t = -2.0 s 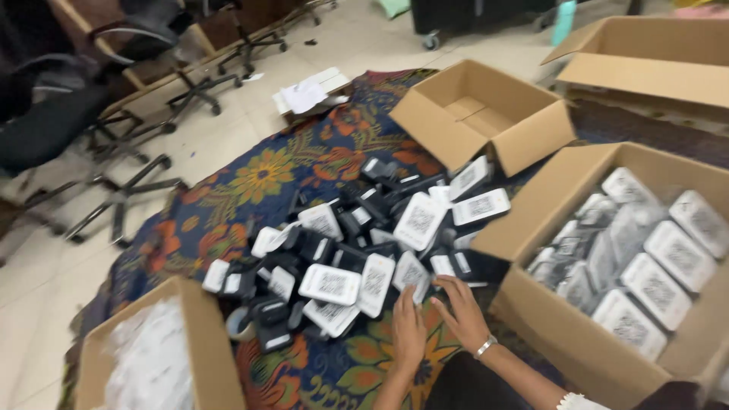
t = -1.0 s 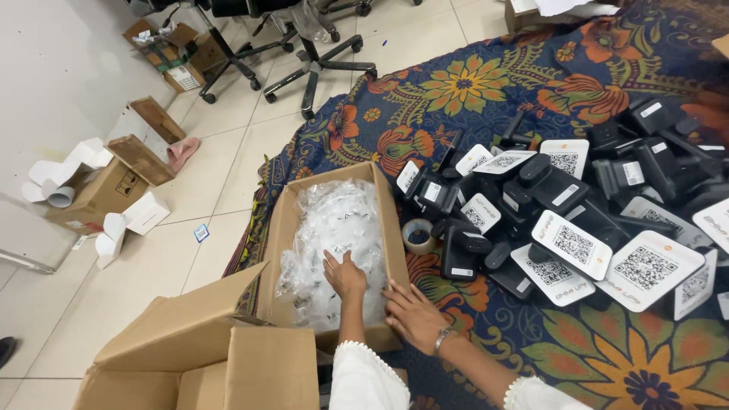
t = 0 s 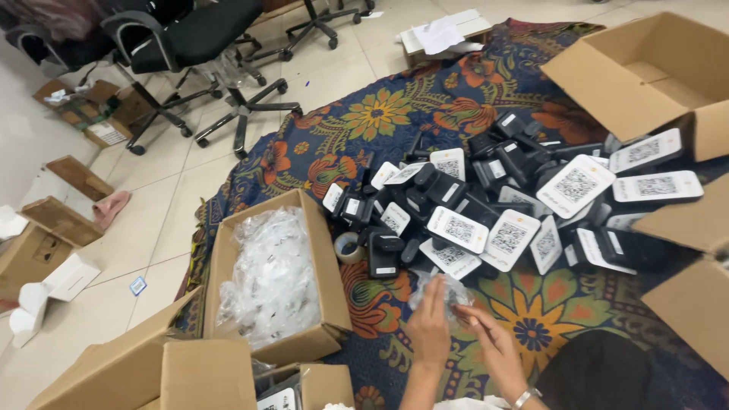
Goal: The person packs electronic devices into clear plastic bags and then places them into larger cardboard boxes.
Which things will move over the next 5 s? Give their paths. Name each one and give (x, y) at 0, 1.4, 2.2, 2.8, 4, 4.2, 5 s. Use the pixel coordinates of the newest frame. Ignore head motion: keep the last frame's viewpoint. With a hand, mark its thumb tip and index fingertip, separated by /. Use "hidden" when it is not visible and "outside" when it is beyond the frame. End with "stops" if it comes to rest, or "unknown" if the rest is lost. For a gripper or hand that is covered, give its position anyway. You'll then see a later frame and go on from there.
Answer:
black payment device with white QR panel: (509, 239) (509, 239) (509, 239) (531, 284) (516, 369) (500, 366) (475, 373)
clear plastic bag: (442, 296) (501, 336) (489, 332) (488, 336) (501, 355) (498, 361) (480, 367)
left hand: (438, 308)/(437, 282) (451, 305)/(437, 302) (485, 351)/(494, 337) (483, 340)/(484, 320) (495, 390)/(514, 343) outside/(546, 355) (521, 399)/(522, 353)
right hand: (473, 320)/(461, 310) (585, 318)/(539, 306) (547, 263)/(560, 262) (553, 283)/(561, 278) (538, 385)/(532, 370) (535, 385)/(530, 369) (499, 371)/(496, 367)

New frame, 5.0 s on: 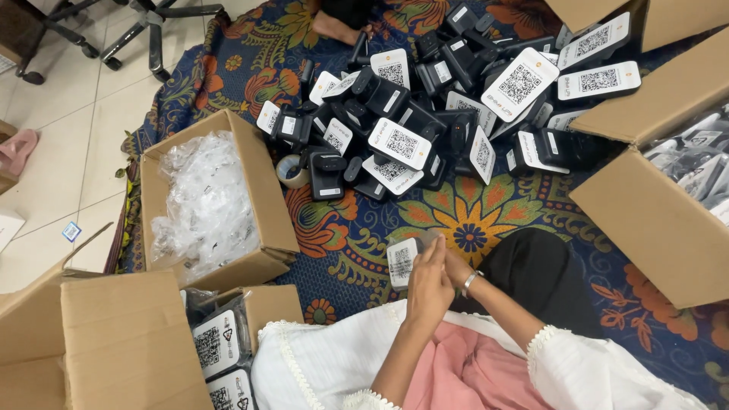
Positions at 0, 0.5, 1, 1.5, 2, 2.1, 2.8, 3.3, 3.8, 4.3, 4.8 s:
black payment device with white QR panel: (404, 262) (407, 247) (404, 255) (434, 276) (435, 275) (435, 276) (435, 262) (506, 188) (699, 152) outside outside
clear plastic bag: (410, 256) (414, 234) (417, 241) (429, 262) (431, 267) (432, 268) (435, 265) (499, 182) (674, 150) outside outside
left hand: (438, 275)/(440, 237) (415, 244)/(392, 220) (382, 235)/(372, 205) (412, 260)/(406, 247) (412, 232)/(415, 230) (419, 232)/(417, 228) (429, 249)/(415, 242) (492, 209)/(477, 186) (697, 162)/(689, 106) outside outside
right hand: (431, 259)/(429, 257) (441, 260)/(428, 252) (463, 220)/(482, 191) (431, 241)/(426, 237) (428, 240)/(417, 224) (427, 248)/(416, 237) (441, 230)/(439, 231) (514, 197)/(510, 187) (727, 156)/outside outside outside

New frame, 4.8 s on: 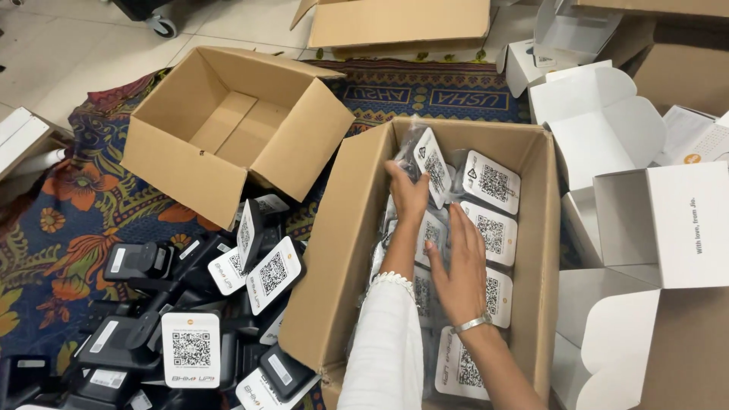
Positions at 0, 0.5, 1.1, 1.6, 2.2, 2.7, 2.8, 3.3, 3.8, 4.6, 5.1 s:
left hand: (426, 172)/(395, 160) (428, 187)/(409, 188) outside/(315, 386) outside outside outside outside outside outside outside outside
right hand: (430, 241)/(455, 205) (428, 251)/(448, 211) (384, 327)/(371, 309) outside outside outside outside outside outside outside outside

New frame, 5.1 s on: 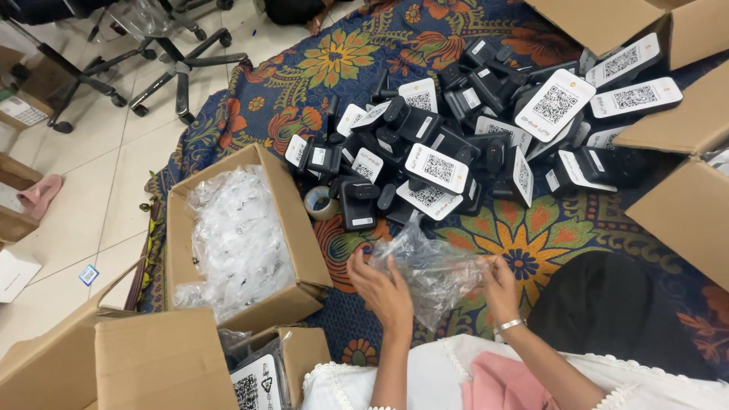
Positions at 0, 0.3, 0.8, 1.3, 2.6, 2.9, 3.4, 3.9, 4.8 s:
black payment device with white QR panel: (437, 167) (437, 167) (445, 173) (454, 192) (480, 275) (456, 283) (451, 290) (465, 318) (460, 286)
clear plastic bag: (428, 273) (431, 275) (421, 266) (418, 263) (418, 268) (438, 274) (460, 284) (463, 302) (465, 261)
left hand: (390, 258)/(368, 254) (464, 291)/(449, 268) (412, 265)/(408, 265) (407, 257)/(406, 243) (466, 302)/(474, 259) (503, 308)/(508, 258) (513, 308)/(512, 258) (442, 274)/(454, 230) (439, 253)/(412, 232)
right hand: (480, 262)/(476, 264) (475, 262)/(472, 268) (468, 187)/(467, 195) (469, 206)/(466, 204) (512, 274)/(505, 267) (496, 297)/(492, 276) (468, 291)/(476, 287) (483, 297)/(472, 284) (487, 268)/(506, 243)

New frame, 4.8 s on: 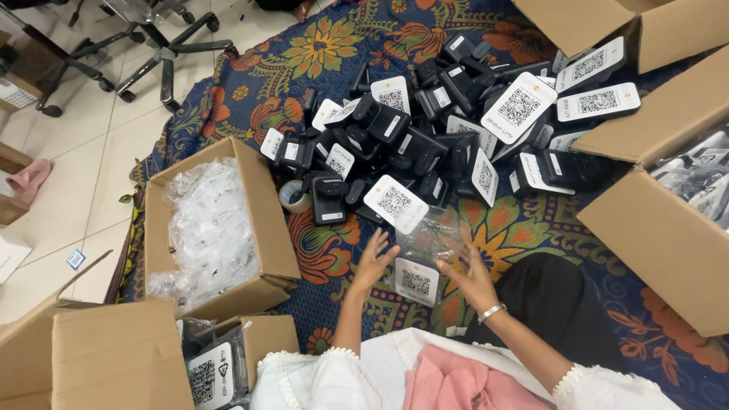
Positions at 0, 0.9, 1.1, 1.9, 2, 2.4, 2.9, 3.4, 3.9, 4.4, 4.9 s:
black payment device with white QR panel: (416, 281) (417, 287) (421, 288) (447, 229) (464, 224) (607, 214) outside outside outside outside hidden
clear plastic bag: (424, 256) (418, 276) (423, 282) (451, 226) (466, 221) (603, 206) outside outside outside outside hidden
left hand: (399, 249)/(376, 227) (413, 247)/(408, 234) (430, 283)/(426, 258) (425, 244)/(415, 238) (446, 243)/(428, 233) (577, 228)/(545, 186) outside outside/(726, 250) outside (430, 243)/(421, 223) (267, 286)/(265, 279)
right hand: (442, 264)/(463, 239) (425, 259)/(424, 256) (428, 262)/(424, 261) (469, 239)/(469, 219) (489, 230)/(488, 209) (625, 210)/(614, 186) outside outside/(717, 233) outside (470, 249)/(468, 238) (337, 293)/(335, 281)

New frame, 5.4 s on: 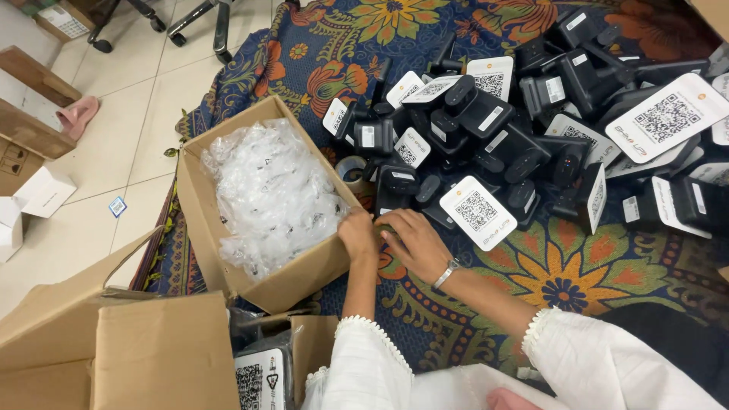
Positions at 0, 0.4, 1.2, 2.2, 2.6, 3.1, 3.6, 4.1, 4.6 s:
clear plastic bag: hidden hidden (269, 244) (484, 280) (481, 282) (532, 292) (515, 292) (501, 277) (473, 265)
left hand: (367, 216)/(362, 220) (336, 242)/(334, 241) (302, 249)/(298, 249) (455, 277)/(457, 265) (509, 312)/(515, 298) (501, 277)/(478, 262) (448, 242)/(444, 243) (556, 325)/(521, 282) (444, 271)/(445, 266)
right hand: (384, 234)/(380, 224) (304, 251)/(297, 245) (266, 234)/(247, 229) (530, 266)/(532, 251) (497, 279)/(485, 262) (536, 290)/(508, 253) (532, 337)/(542, 251) (511, 315)/(535, 254) (534, 263)/(518, 265)

